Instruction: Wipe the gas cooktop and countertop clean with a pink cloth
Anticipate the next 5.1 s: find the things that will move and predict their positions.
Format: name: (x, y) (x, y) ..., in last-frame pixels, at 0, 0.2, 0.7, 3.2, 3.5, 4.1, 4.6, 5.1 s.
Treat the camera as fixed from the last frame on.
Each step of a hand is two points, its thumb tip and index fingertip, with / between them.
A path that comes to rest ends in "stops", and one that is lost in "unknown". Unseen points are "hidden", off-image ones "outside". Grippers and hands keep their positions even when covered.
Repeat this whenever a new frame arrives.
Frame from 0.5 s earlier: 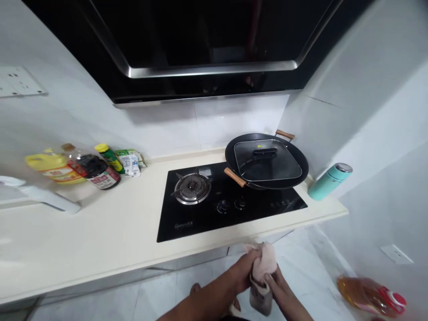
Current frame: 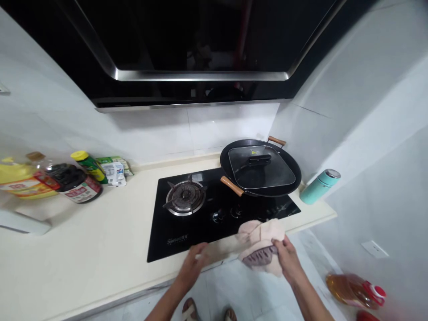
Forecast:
pink cloth: (261, 244) (268, 222) (240, 232) (240, 229) (260, 205) (255, 209) (237, 261) (281, 216)
left hand: (206, 252)/(206, 245) (171, 250)/(168, 243) (162, 253)/(156, 243) unknown
right hand: (272, 238)/(269, 233) (271, 219)/(274, 216) (232, 244)/(237, 229) (243, 242)/(240, 232) (260, 206)/(261, 196) (256, 210)/(253, 201) (243, 264)/(237, 251) (276, 223)/(281, 219)

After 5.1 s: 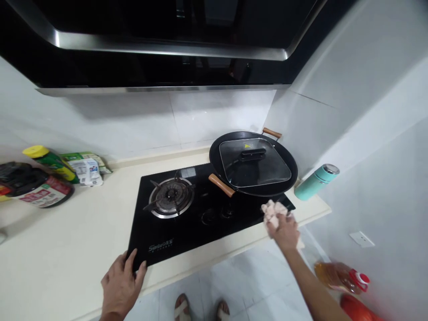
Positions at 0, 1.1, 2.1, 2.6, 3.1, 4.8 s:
pink cloth: (274, 214) (204, 181) (165, 254) (191, 230) (166, 240) hidden
left hand: (140, 262)/(135, 251) (140, 268)/(136, 254) (139, 266)/(135, 253) (141, 267)/(136, 254) (131, 269)/(135, 256) (131, 271)/(134, 257)
right hand: (269, 222)/(274, 217) (199, 192)/(201, 185) (154, 301)/(152, 278) (201, 228)/(198, 209) (160, 268)/(164, 248) unknown

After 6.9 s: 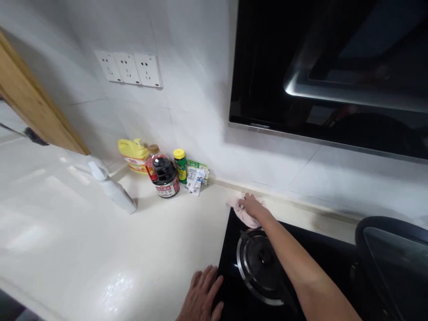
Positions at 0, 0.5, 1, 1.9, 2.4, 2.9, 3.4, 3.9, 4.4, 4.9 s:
pink cloth: (243, 212) (223, 215) (216, 264) (216, 293) (223, 245) (221, 311) (221, 297) outside outside (218, 264)
left hand: (216, 299)/(222, 279) (218, 299)/(219, 274) (199, 315)/(195, 284) (209, 308)/(212, 272) (224, 246)/(228, 235) outside (222, 312)/(227, 269) outside outside (220, 261)/(223, 247)
right hand: (244, 207)/(239, 206) (226, 221)/(221, 215) (201, 290)/(196, 279) outside outside outside outside stops

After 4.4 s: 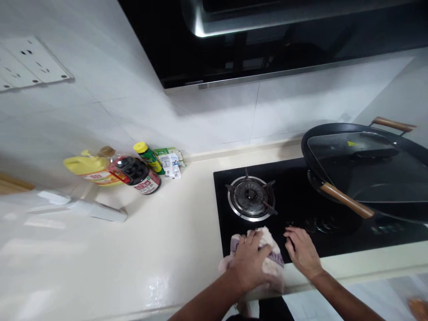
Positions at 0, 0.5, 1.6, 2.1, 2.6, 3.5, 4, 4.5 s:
pink cloth: (259, 254) (216, 219) (183, 219) (201, 171) (209, 207) (205, 198) (155, 228) (122, 273)
left hand: (279, 282)/(272, 249) (217, 216)/(216, 206) (185, 223)/(178, 208) (204, 169)/(200, 164) (213, 214)/(211, 200) (210, 198)/(206, 188) (157, 226)/(151, 218) (128, 257)/(118, 256)

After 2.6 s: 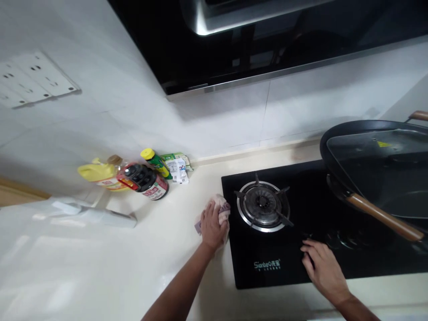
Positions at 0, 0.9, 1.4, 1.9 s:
pink cloth: (218, 214) (213, 204) (164, 235) (133, 281)
left hand: (222, 221)/(219, 207) (219, 204)/(214, 193) (166, 233)/(160, 224) (138, 265)/(129, 263)

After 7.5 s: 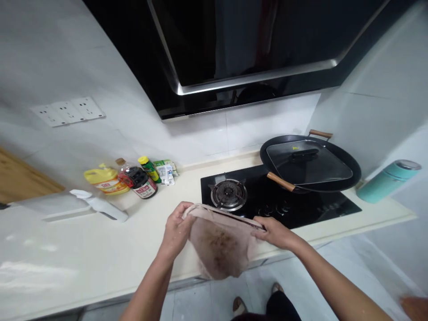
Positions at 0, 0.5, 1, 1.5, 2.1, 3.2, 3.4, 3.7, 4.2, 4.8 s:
pink cloth: (221, 241) (219, 205) (232, 225) (238, 235) (239, 238) (235, 244) (235, 246) (235, 240) (233, 240) (223, 237)
left hand: (197, 213)/(196, 212) (172, 195)/(174, 190) (203, 228)/(207, 230) (209, 246)/(212, 241) (215, 260)/(218, 256) (189, 276)/(185, 275) (196, 264)/(194, 262) (200, 229)/(194, 221) (212, 238)/(206, 240) (193, 233)/(191, 226)
right hand: (252, 233)/(257, 234) (257, 190)/(256, 188) (260, 218)/(261, 217) (267, 240)/(266, 237) (273, 245)/(269, 243) (281, 271)/(284, 276) (274, 257)/(276, 261) (273, 223)/(275, 214) (258, 235)/(260, 233) (250, 221)/(250, 219)

